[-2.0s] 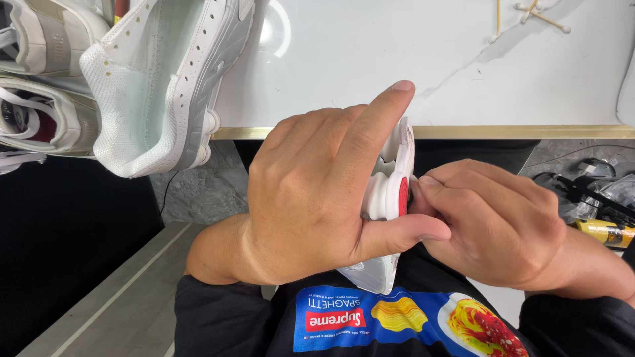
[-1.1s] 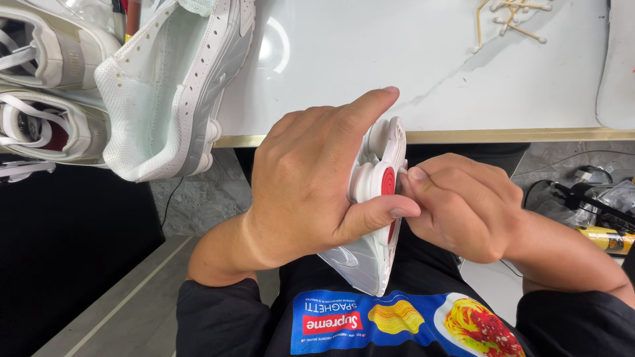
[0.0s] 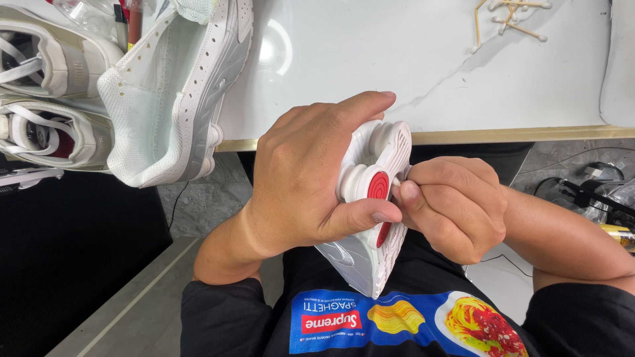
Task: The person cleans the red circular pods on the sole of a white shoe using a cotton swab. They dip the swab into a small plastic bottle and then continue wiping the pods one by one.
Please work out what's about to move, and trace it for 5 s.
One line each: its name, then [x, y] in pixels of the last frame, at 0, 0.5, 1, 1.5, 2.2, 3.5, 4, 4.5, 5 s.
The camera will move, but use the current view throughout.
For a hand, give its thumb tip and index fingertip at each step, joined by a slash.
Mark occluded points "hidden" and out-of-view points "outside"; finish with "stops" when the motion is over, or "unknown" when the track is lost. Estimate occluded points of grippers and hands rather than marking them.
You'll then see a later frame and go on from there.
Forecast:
white sneaker with red sole pods: [373, 203] [363, 200] [359, 196] [360, 193] [357, 193] [357, 194] [357, 196] [364, 198] [366, 194]
wooden cotton swab: [399, 182] [453, 168] [433, 173] [436, 160] [427, 182] [420, 217] [418, 204] [426, 216] [424, 217]
left hand: [390, 222]/[372, 107] [386, 202]/[348, 101] [386, 189]/[347, 91] [381, 196]/[345, 94] [384, 199]/[344, 96] [389, 210]/[344, 100] [389, 207]/[344, 102] [368, 225]/[344, 108] [353, 225]/[350, 114]
right hand: [383, 183]/[407, 181] [434, 154]/[441, 157] [414, 173]/[417, 165] [416, 166]/[417, 161] [396, 170]/[400, 164] [379, 189]/[397, 182] [383, 177]/[396, 172] [386, 191]/[400, 184] [389, 194]/[402, 186]

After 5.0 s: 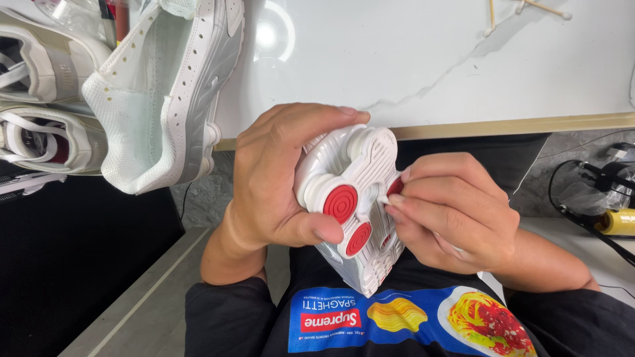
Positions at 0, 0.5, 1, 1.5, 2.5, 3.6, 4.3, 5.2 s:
wooden cotton swab: [421, 224] [424, 230] [431, 233] [461, 190] [428, 205] [423, 195] [430, 200] [430, 203]
left hand: [340, 241]/[338, 120] [341, 260]/[338, 130] [340, 264]/[337, 133] [319, 240]/[332, 114] [365, 265]/[340, 133] [339, 250]/[344, 129] [334, 252]/[345, 130] [330, 238]/[344, 121]
right hand: [385, 199]/[397, 193] [387, 201]/[401, 197] [387, 206]/[402, 202] [419, 179]/[429, 174] [390, 191]/[403, 182] [390, 189]/[401, 176] [396, 189]/[411, 183] [392, 187]/[400, 180]

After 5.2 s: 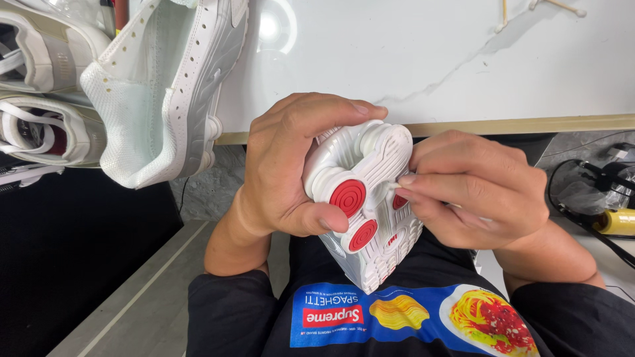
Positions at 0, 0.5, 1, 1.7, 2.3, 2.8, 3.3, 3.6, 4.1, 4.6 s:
wooden cotton swab: [440, 200] [443, 208] [438, 207] [434, 218] [433, 215] [434, 216] [434, 210] [432, 216] [430, 214] [476, 190]
left hand: [341, 234]/[356, 116] [340, 246]/[350, 123] [350, 244]/[360, 121] [358, 245]/[356, 118] [372, 237]/[359, 116] [379, 234]/[359, 112] [363, 214]/[358, 106] [329, 199]/[351, 92] [331, 191]/[353, 85] [316, 193]/[349, 98]
right hand: [401, 183]/[411, 176] [401, 192]/[415, 187] [400, 186]/[415, 183] [401, 204]/[415, 203] [396, 200]/[415, 200] [398, 195]/[414, 199] [399, 198]/[415, 198] [404, 208]/[422, 208] [397, 199]/[413, 200] [442, 175]/[455, 174]

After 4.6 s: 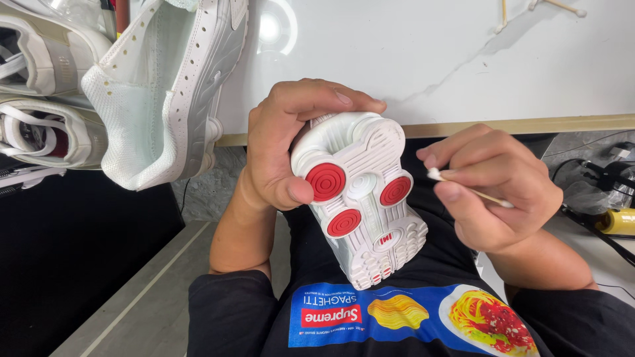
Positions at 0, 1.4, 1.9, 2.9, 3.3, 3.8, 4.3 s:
white sneaker with red sole pods: [359, 198] [357, 212] [354, 218] [340, 226] [340, 221] [342, 216] [344, 215]
wooden cotton swab: [470, 189] [431, 202] [438, 182] [422, 187] [411, 186] [413, 181] [408, 175]
left hand: [307, 193]/[342, 99] [329, 240]/[350, 125] [315, 207]/[344, 91] [319, 219]/[349, 108] [321, 217]/[352, 112] [325, 217]/[356, 111] [336, 207]/[351, 109]
right hand: [437, 174]/[449, 173] [395, 188]/[417, 189] [406, 171]/[418, 173] [399, 171]/[411, 179] [392, 173]/[401, 175] [395, 172]/[407, 171] [401, 165]/[410, 168]

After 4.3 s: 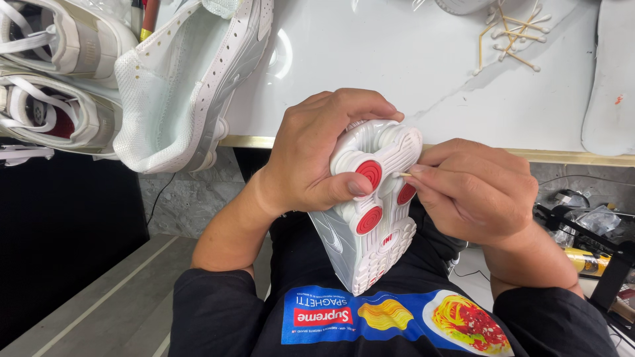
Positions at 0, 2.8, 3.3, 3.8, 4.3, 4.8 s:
white sneaker with red sole pods: [369, 203] [343, 216] [345, 221] [359, 207] [369, 210] [369, 211]
wooden cotton swab: [419, 178] outside outside [411, 202] [399, 225] [388, 214]
left hand: [370, 190]/[379, 114] [324, 163]/[344, 85] [316, 167]/[345, 87] [324, 177]/[358, 101] [336, 202]/[375, 116] [337, 198]/[378, 119]
right hand: [411, 171]/[423, 171] outside outside [408, 196]/[420, 191] [401, 214]/[405, 210] [386, 208]/[389, 207]

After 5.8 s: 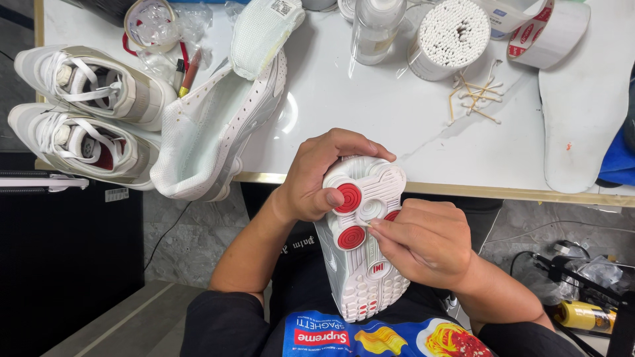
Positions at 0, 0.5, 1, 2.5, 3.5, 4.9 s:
white sneaker with red sole pods: [361, 236] [362, 236] [360, 235] [358, 233] [358, 214] [364, 223]
wooden cotton swab: [375, 227] [379, 233] [374, 230] [374, 230] [364, 252] [369, 236]
left hand: [337, 200]/[370, 149] [336, 200]/[369, 151] [335, 200]/[369, 149] [334, 205]/[371, 155] [310, 228]/[362, 171] [338, 220]/[372, 169]
right hand: [374, 230]/[377, 225] [376, 230]/[378, 227] [377, 228]/[375, 222] [377, 229]/[378, 225] [366, 257]/[373, 248] [380, 235]/[378, 228]

